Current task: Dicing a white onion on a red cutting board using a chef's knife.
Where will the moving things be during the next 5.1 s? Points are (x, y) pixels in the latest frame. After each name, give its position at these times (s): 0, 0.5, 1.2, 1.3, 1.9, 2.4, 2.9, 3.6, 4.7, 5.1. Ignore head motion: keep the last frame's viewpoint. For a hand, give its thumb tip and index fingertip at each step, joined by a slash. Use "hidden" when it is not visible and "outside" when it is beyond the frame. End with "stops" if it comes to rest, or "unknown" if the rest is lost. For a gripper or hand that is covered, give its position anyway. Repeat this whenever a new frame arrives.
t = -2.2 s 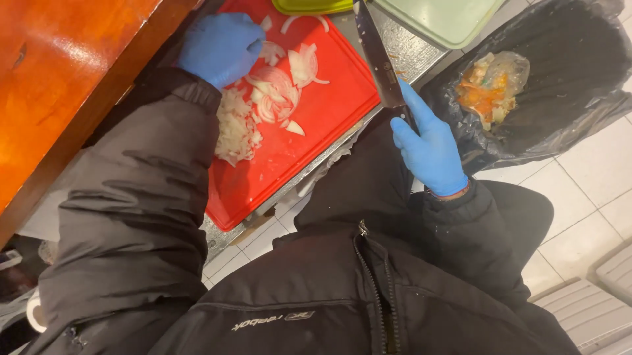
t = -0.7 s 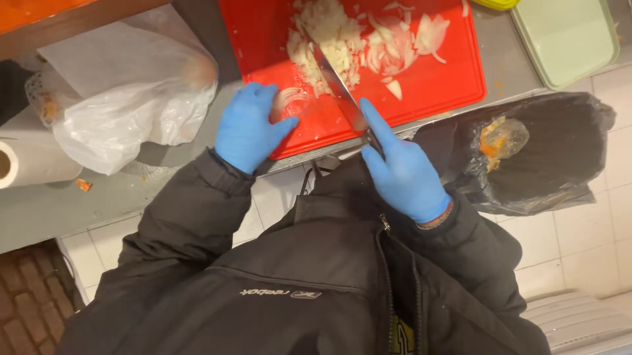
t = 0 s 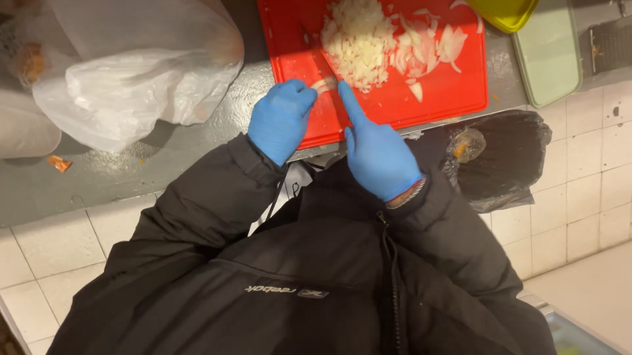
chef's knife: (331, 69) (310, 62) (307, 59) (310, 74) (315, 101) (470, 60) (523, 82) (539, 97) (364, 87) (331, 79)
small bunch of onion slices: (323, 85) (314, 89) (312, 87) (310, 90) (330, 98) hidden hidden hidden hidden hidden
bunch of broad onion slices: (451, 44) (451, 44) (451, 44) (451, 44) (451, 44) (452, 57) (453, 68) hidden (311, 79) (318, 85)
left hand: (309, 109)/(309, 107) (310, 109)/(312, 103) (306, 107)/(298, 104) (305, 106)/(297, 103) (276, 109)/(279, 99) (401, 103)/(417, 76) (445, 80)/(449, 56) (435, 66)/(436, 65) (311, 99)/(298, 75) (310, 99)/(303, 88)
right hand: (342, 133)/(343, 84) (332, 120)/(331, 73) (326, 115)/(327, 64) (333, 129)/(330, 76) (339, 158)/(342, 114) (453, 112)/(478, 63) (507, 138)/(540, 101) (522, 158)/(551, 119) (385, 141)/(391, 95) (355, 133)/(351, 86)

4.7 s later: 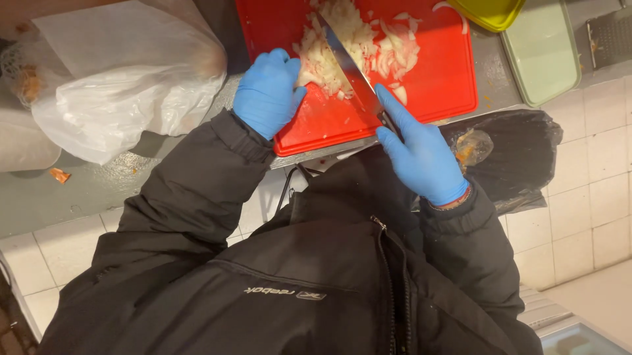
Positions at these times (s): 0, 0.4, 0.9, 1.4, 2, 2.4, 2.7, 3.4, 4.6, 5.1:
chef's knife: (357, 79) (323, 72) (305, 57) (306, 56) (304, 75) (314, 66) (295, 64) (303, 74) (288, 85) (286, 80)
bunch of broad onion slices: (306, 75) (311, 79) (304, 78) (301, 77) (295, 81) (294, 75) (293, 75) (284, 73) (307, 76) (307, 76)
left hand: (306, 95)/(293, 71) (306, 95)/(298, 84) (307, 94)/(297, 87) (305, 95)/(297, 83) (305, 97)/(298, 83) (296, 98)/(290, 82) (295, 93)/(291, 85) (300, 96)/(287, 88) (288, 125)/(276, 117) (284, 106)/(280, 104)
right hand: (379, 132)/(383, 86) (349, 125)/(344, 78) (331, 105)/(326, 53) (329, 101)/(323, 50) (330, 130)/(321, 83) (331, 110)/(324, 57) (318, 122)/(311, 78) (326, 132)/(325, 80) (317, 144)/(308, 98) (314, 138)/(310, 91)

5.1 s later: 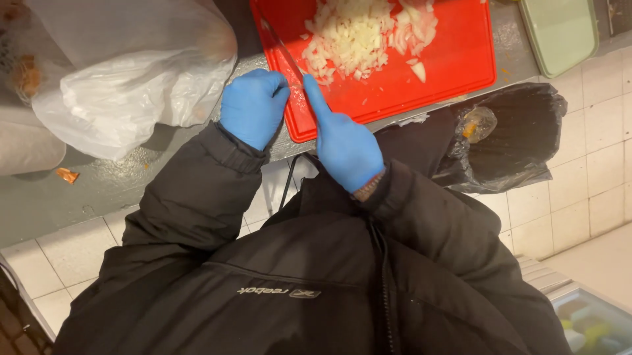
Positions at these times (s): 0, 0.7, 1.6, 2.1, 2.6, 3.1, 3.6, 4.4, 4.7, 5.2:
chef's knife: (290, 61) (295, 54) (454, 34) (547, 23) (545, 28) (524, 24) (413, 47) (322, 42) (313, 31) (307, 48)
small bunch of onion slices: hidden hidden hidden (448, 55) (441, 48) (343, 85) (315, 73) (316, 62) (319, 56) (306, 62)
left hand: (289, 89)/(284, 87) (289, 98)/(284, 91) (380, 106)/(376, 110) (418, 62)/(454, 46) (427, 40)/(429, 31) (333, 93)/(333, 76) (312, 95)/(310, 52) (306, 81)/(302, 70) (305, 73)/(303, 72) (301, 69)/(302, 62)
right hand: (322, 124)/(317, 73) (318, 109)/(318, 58) (349, 139)/(348, 98) (512, 73)/(556, 28) (514, 74)/(556, 34) (506, 43)/(526, 13) (429, 111)/(443, 60) (344, 105)/(335, 52) (342, 85)/(335, 26) (337, 105)/(326, 53)

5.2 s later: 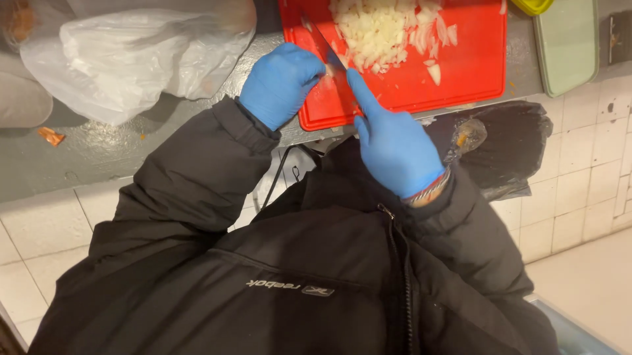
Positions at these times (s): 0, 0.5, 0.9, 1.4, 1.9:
chef's knife: (333, 59) (336, 56) (345, 50) (361, 82) (521, 65)
small bunch of onion slices: (328, 71) (329, 71) (338, 81) hidden hidden
left hand: (322, 78)/(324, 71) (317, 70)/(316, 67) (303, 68)/(306, 60) (314, 71)/(283, 2) (414, 21)/outside
right hand: (356, 118)/(352, 66) (354, 130)/(358, 75) (350, 112)/(361, 56) (381, 139)/(390, 88) (496, 104)/(541, 60)

